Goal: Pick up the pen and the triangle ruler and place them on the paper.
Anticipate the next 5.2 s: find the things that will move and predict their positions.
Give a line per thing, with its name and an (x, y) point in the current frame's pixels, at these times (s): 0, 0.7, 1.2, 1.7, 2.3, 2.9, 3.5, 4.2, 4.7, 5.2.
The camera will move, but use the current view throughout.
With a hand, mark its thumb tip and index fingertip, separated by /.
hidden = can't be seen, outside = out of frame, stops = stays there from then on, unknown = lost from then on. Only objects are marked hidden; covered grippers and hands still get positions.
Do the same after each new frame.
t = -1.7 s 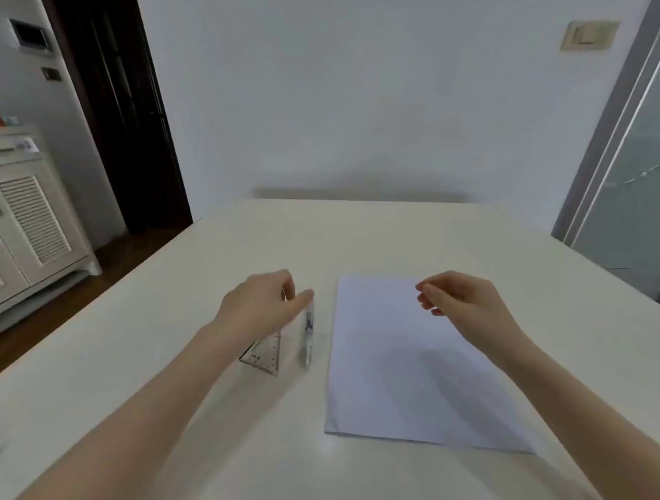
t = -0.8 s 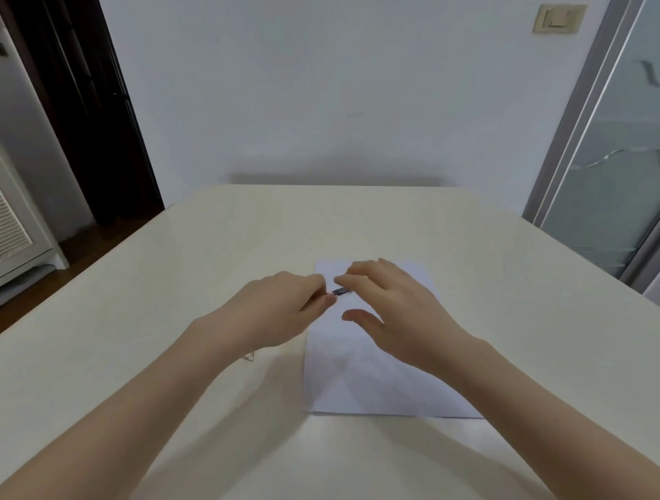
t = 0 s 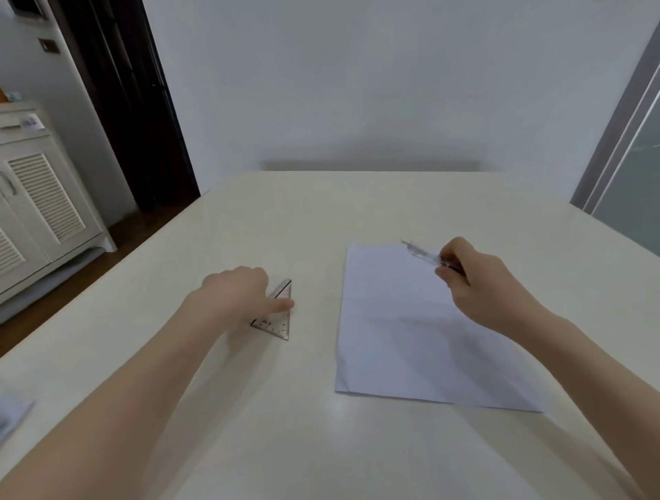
clear retractable pen: (441, 262) (421, 279) (417, 285) (410, 294) (413, 300) (413, 300) (413, 300) (449, 276) (445, 304) (464, 284)
transparent triangle ruler: (276, 314) (278, 306) (276, 307) (277, 306) (280, 306) (280, 307) (282, 303) (361, 282) (382, 304) (403, 333)
left hand: (293, 298)/(255, 293) (289, 305)/(287, 285) (285, 309)/(280, 288) (287, 307)/(292, 290) (284, 319)/(274, 293) (280, 316)/(278, 293) (282, 317)/(281, 298) (355, 273)/(357, 283) (377, 295)/(374, 303) (398, 323)/(399, 326)
right hand: (441, 266)/(446, 268) (424, 283)/(429, 288) (421, 288)/(425, 291) (413, 296)/(414, 298) (419, 302)/(416, 303) (419, 301)/(416, 302) (419, 301)/(416, 302) (443, 285)/(442, 272) (430, 315)/(433, 297) (450, 286)/(466, 298)

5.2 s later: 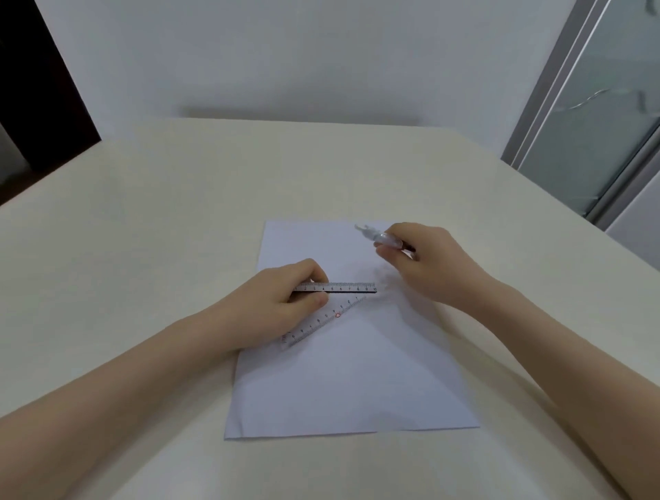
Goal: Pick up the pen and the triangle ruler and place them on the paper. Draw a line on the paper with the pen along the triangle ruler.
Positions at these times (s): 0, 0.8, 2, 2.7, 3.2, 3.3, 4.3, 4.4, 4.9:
clear retractable pen: (396, 243) (374, 267) (419, 200) (422, 212) (402, 224) (397, 219) (341, 234) stops
left hand: (325, 291)/(326, 294) (319, 324)/(331, 318) (300, 330)/(336, 316) stops
right hand: (382, 246)/(398, 259) (352, 281)/(359, 267) (473, 119)/(435, 198) (448, 135)/(429, 204) (391, 190)/(360, 211) (395, 190)/(354, 220) (308, 258)/(314, 267) stops

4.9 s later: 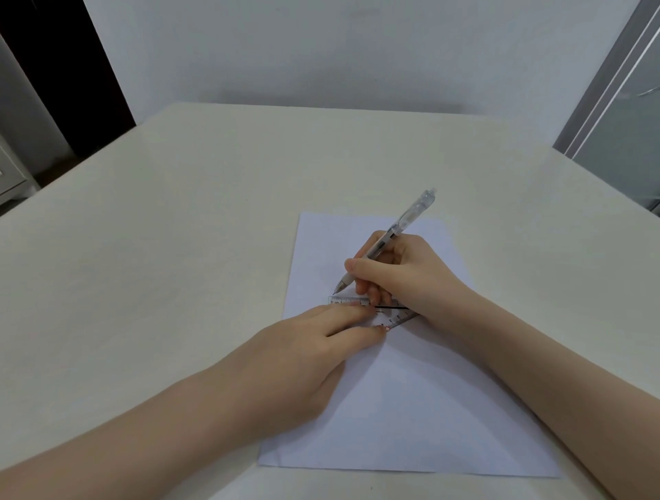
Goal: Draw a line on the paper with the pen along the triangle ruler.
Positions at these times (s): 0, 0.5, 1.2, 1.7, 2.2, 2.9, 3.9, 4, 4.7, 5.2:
clear retractable pen: (386, 239) (384, 240) (381, 238) (384, 239) (401, 239) (436, 240) (465, 245) (467, 245) (472, 246) (480, 244)
right hand: (348, 263)/(355, 276) (345, 264)/(353, 275) (344, 265)/(351, 275) (347, 266)/(354, 276) (362, 265)/(368, 277) (396, 265)/(404, 279) (423, 269)/(433, 282) (424, 269)/(433, 283) (431, 270)/(438, 283) (440, 270)/(448, 283)

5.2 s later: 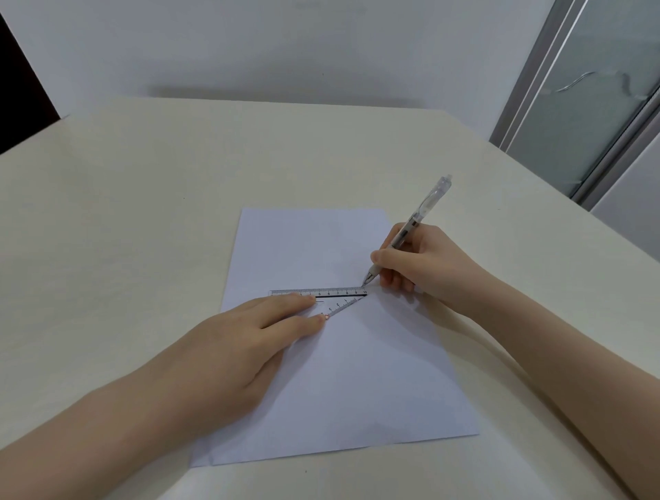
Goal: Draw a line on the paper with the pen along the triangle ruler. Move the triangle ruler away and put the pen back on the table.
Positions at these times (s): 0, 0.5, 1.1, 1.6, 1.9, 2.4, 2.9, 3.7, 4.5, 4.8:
clear retractable pen: (408, 229) (407, 227) (419, 226) (418, 223) (421, 223) (425, 218) (392, 274) (417, 246) (387, 265) (384, 263)
transparent triangle ruler: (312, 304) (313, 304) (314, 304) (313, 307) (314, 320) (308, 327) (309, 329) (311, 330) (302, 320) (302, 316)
left hand: (281, 336)/(317, 325) (283, 336)/(317, 326) (280, 337)/(318, 325) (281, 339)/(319, 323) (286, 345)/(314, 334) (304, 355)/(305, 334) (298, 351)/(311, 343) (291, 349)/(307, 344) (298, 348)/(299, 320) (269, 329)/(297, 304)
right hand: (375, 257)/(382, 268) (377, 257)/(382, 269) (383, 246)/(390, 257) (381, 234)/(378, 238) (380, 234)/(372, 238) (383, 229)/(374, 230) (395, 256)/(372, 242) (397, 235)/(384, 222) (360, 267)/(365, 243) (361, 264)/(360, 243)

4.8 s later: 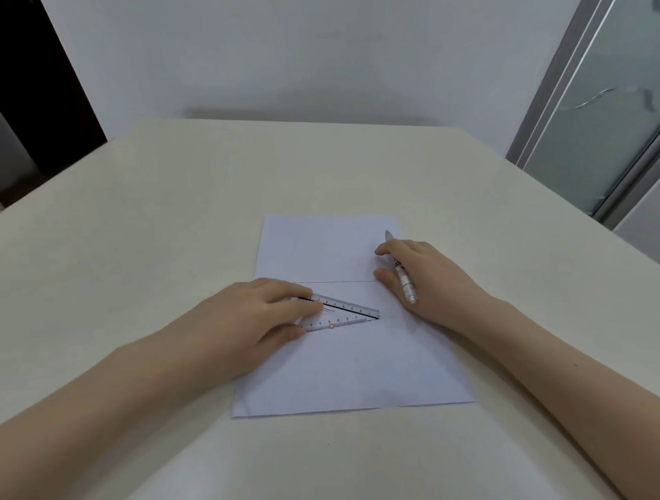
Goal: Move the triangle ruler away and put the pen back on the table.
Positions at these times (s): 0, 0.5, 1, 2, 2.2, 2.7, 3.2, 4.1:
clear retractable pen: (400, 269) (400, 270) (400, 270) (441, 241) (434, 237) (340, 269) (263, 270) (171, 277)
transparent triangle ruler: (326, 311) (233, 290) (214, 269) stops
left hand: (296, 324)/(320, 302) (183, 273)/(222, 276) (238, 300)/(241, 250) (283, 323)/(294, 286) (282, 326)/(293, 288) (316, 281)/(311, 292) (263, 276)/(248, 293) (191, 237)/(153, 251)
right hand: (378, 269)/(378, 250) (378, 272)/(379, 252) (379, 271)/(380, 255) (466, 179)/(456, 242) (459, 177)/(435, 235) (351, 233)/(332, 256) (356, 230)/(338, 251) (396, 225)/(382, 251)

